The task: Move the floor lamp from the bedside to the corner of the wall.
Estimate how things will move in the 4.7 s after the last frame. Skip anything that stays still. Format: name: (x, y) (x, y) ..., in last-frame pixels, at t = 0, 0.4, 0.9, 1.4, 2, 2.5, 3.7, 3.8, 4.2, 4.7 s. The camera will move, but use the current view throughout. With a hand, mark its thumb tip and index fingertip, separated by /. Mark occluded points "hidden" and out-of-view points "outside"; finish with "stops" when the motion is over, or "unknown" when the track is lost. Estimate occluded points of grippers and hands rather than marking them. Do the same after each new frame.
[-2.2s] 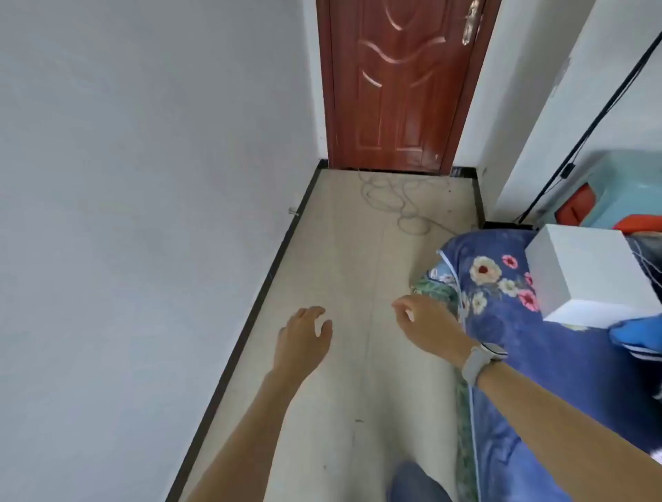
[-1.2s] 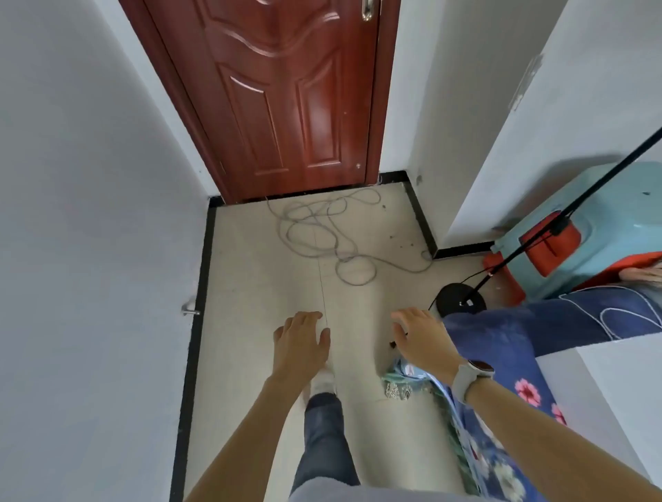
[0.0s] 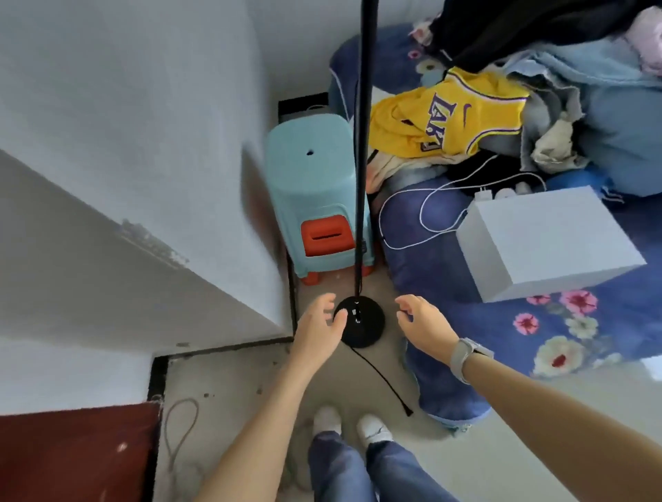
black floor lamp: (362, 155) (362, 155) (360, 241) (373, 238) (438, 254) outside hidden hidden hidden hidden
black lamp power cord with inline switch: (381, 377) (381, 377) (381, 377) (334, 235) (402, 241) (636, 293) hidden hidden hidden hidden
left hand: (343, 309)/(334, 293) (366, 273)/(351, 250) (368, 253)/(362, 267) (376, 253)/(368, 270) (436, 278)/(408, 306) outside unknown
right hand: (398, 313)/(395, 302) (369, 301)/(380, 286) (349, 292)/(360, 279) (349, 302)/(359, 289) (373, 324)/(370, 344) (550, 427)/(566, 470) unknown

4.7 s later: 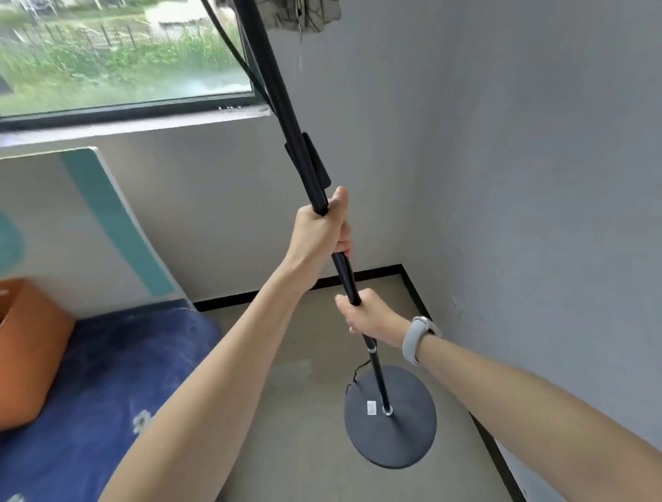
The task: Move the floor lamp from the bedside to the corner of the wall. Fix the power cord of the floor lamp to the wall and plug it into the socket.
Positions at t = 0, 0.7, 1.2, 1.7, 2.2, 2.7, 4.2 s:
black floor lamp: (314, 191) (377, 124) (371, 187) (378, 230) (392, 240) (397, 240) (409, 210)
black lamp power cord with inline switch: (319, 162) (380, 124) (377, 175) (389, 210) (398, 219) (396, 221) (418, 234)
left hand: (344, 194)/(326, 225) (394, 126)/(386, 135) (383, 188)/(375, 199) (388, 226)/(378, 236) (402, 238)/(395, 246) (401, 238)/(403, 239) (407, 229)/(410, 227)
right hand: (337, 300)/(356, 313) (377, 189)/(388, 194) (369, 226)/(375, 232) (364, 255)/(367, 262) (379, 269)/(383, 274) (389, 258)/(391, 265) (424, 198)/(423, 195)

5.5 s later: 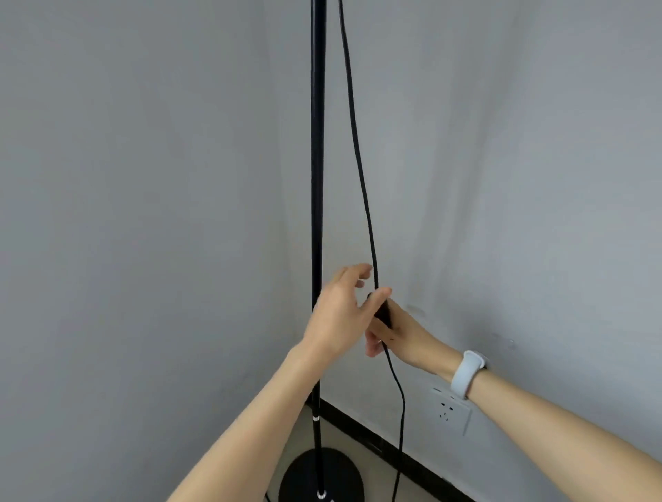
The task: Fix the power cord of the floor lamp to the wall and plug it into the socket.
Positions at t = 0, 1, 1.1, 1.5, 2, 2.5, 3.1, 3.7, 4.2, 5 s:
black lamp power cord with inline switch: (385, 316) (487, 330) (497, 312) (559, 361) (548, 371) (449, 335) (419, 308) (412, 316) (414, 314) (463, 333)
left hand: (380, 281)/(372, 266) (439, 307)/(434, 318) (420, 282)/(420, 290) (530, 357)/(536, 356) (523, 356)/(517, 361) (412, 325)/(399, 333) (374, 308)/(387, 309) (388, 308)/(388, 317) (389, 304)/(387, 310) (464, 359)/(475, 350)
right hand: (361, 311)/(362, 319) (538, 374)/(534, 386) (601, 371)/(591, 384) (593, 361)/(583, 372) (588, 403)/(584, 398) (495, 368)/(495, 368) (447, 318)/(444, 321) (434, 314)/(436, 316) (446, 336)/(441, 332) (512, 362)/(533, 382)

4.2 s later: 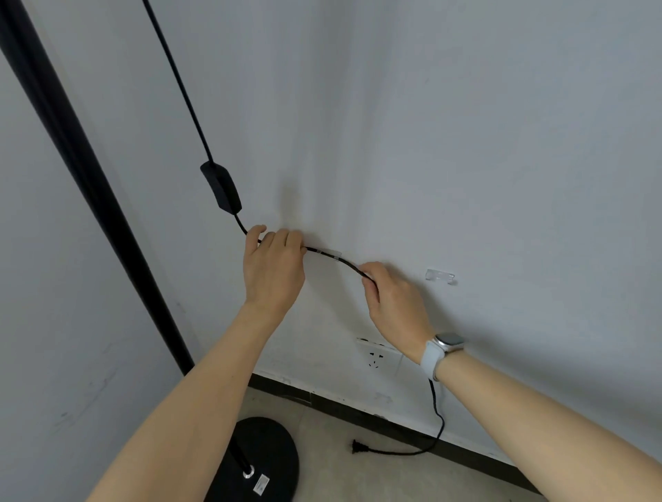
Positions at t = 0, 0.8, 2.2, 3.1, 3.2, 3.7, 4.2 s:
black lamp power cord with inline switch: (327, 255) (391, 271) (413, 272) (441, 277) (438, 274) (448, 266) (466, 284)
left hand: (291, 247)/(290, 255) (394, 302)/(406, 290) (396, 274)/(392, 280) (467, 314)/(449, 322) (460, 314)/(443, 324) (390, 424)/(397, 417) (370, 431)/(375, 432)
right hand: (370, 278)/(363, 273) (449, 296)/(477, 318) (490, 381)/(484, 396) (466, 372)/(453, 379) (456, 384)/(438, 386) (419, 374)/(412, 376) (394, 411)/(391, 411)

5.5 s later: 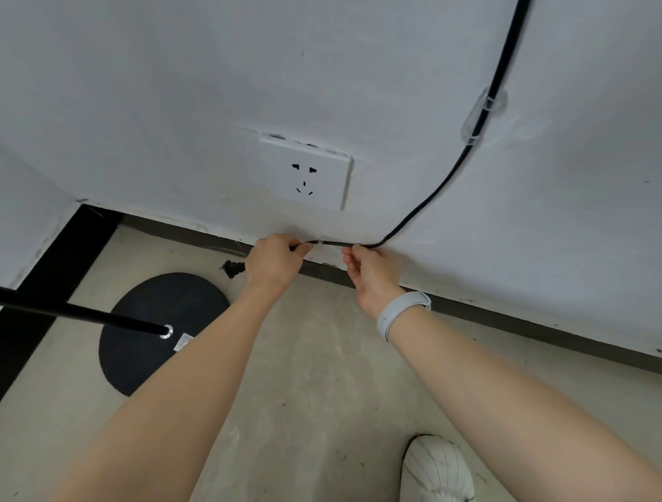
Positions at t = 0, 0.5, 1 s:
left hand: (310, 240)/(303, 252) (297, 235)/(298, 235) (296, 240)/(297, 231)
right hand: (354, 249)/(353, 247) (380, 260)/(380, 260) (397, 259)/(393, 265)

